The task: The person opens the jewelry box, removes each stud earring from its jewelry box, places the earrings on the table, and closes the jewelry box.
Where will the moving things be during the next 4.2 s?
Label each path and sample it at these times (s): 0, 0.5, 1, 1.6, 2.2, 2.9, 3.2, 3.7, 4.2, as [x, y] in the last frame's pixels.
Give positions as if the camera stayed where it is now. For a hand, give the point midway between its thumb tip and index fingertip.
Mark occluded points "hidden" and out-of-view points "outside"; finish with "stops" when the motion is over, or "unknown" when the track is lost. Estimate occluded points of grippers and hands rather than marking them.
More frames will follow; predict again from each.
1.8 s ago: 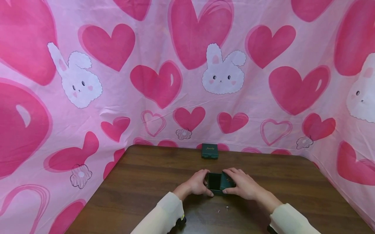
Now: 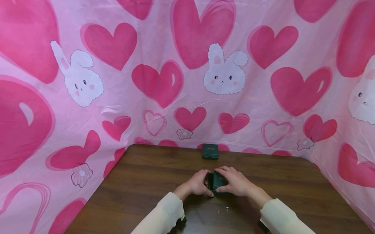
dark green jewelry box base: [213, 185] [213, 187] [214, 188] [213, 188] [214, 188] [215, 189] [217, 189] stops

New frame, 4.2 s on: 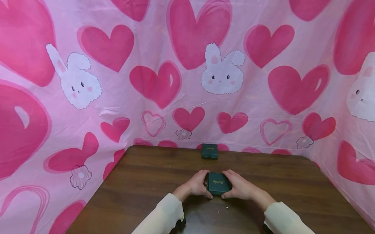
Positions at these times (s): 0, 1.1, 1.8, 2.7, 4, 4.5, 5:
dark green jewelry box lid with gold lettering: [219, 182] [220, 179] [226, 175] [245, 168] [263, 167] stops
dark green jewelry box base: [218, 189] [219, 187] [225, 182] [244, 174] [262, 172] [264, 172] [265, 173]
left hand: [212, 187] [214, 182] [218, 178] [213, 170] [211, 152] stops
right hand: [221, 186] [222, 183] [228, 179] [250, 172] [268, 173] [271, 174] [270, 176]

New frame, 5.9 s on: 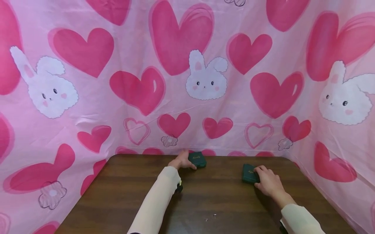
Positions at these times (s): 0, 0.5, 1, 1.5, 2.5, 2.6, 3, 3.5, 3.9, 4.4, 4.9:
dark green jewelry box lid with gold lettering: [197, 158] [196, 159] [194, 161] [197, 163] [202, 169] [202, 171] [203, 175] [203, 179] [203, 183] [204, 186] [201, 187]
dark green jewelry box base: [197, 162] [197, 164] [195, 166] [197, 168] [202, 176] [203, 177] [204, 182] [203, 186] [203, 190] [203, 192] [201, 193]
left hand: [193, 159] [193, 164] [191, 165] [194, 167] [199, 174] [199, 174] [200, 179] [200, 184] [198, 187] [198, 190] [197, 192]
right hand: [256, 180] [257, 180] [256, 179] [247, 179] [210, 173] [209, 174] [205, 177] [206, 181] [205, 185] [205, 188] [200, 192]

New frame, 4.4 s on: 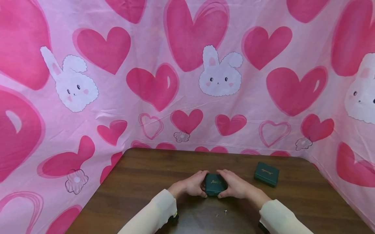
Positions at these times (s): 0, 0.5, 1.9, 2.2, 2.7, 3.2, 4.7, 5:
right hand: [217, 185] [211, 188] [211, 189] [211, 189] [211, 189] [211, 188] [212, 184] [212, 185]

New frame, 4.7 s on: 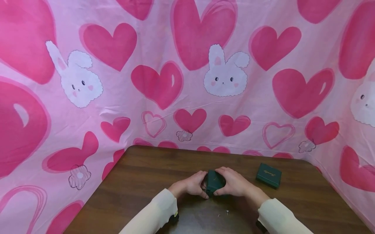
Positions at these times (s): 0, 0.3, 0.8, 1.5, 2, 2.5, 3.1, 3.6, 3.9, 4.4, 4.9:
dark green jewelry box lid with gold lettering: [216, 180] [215, 180] [217, 181] [218, 181] [222, 181] [225, 182] [227, 183] [229, 182] [230, 183] [232, 182] [236, 182]
right hand: [214, 184] [214, 185] [215, 185] [217, 185] [221, 185] [224, 185] [227, 186] [228, 187] [229, 186] [231, 185] [235, 185]

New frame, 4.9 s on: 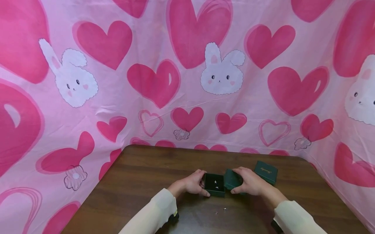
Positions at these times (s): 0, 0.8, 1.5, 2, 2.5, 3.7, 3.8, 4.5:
dark green jewelry box lid with gold lettering: [233, 179] [239, 179] [242, 176] [242, 177] [241, 178] [239, 180] [238, 179] hidden
right hand: [233, 183] [240, 183] [243, 180] [242, 179] [243, 180] [236, 183] [235, 183] [223, 183]

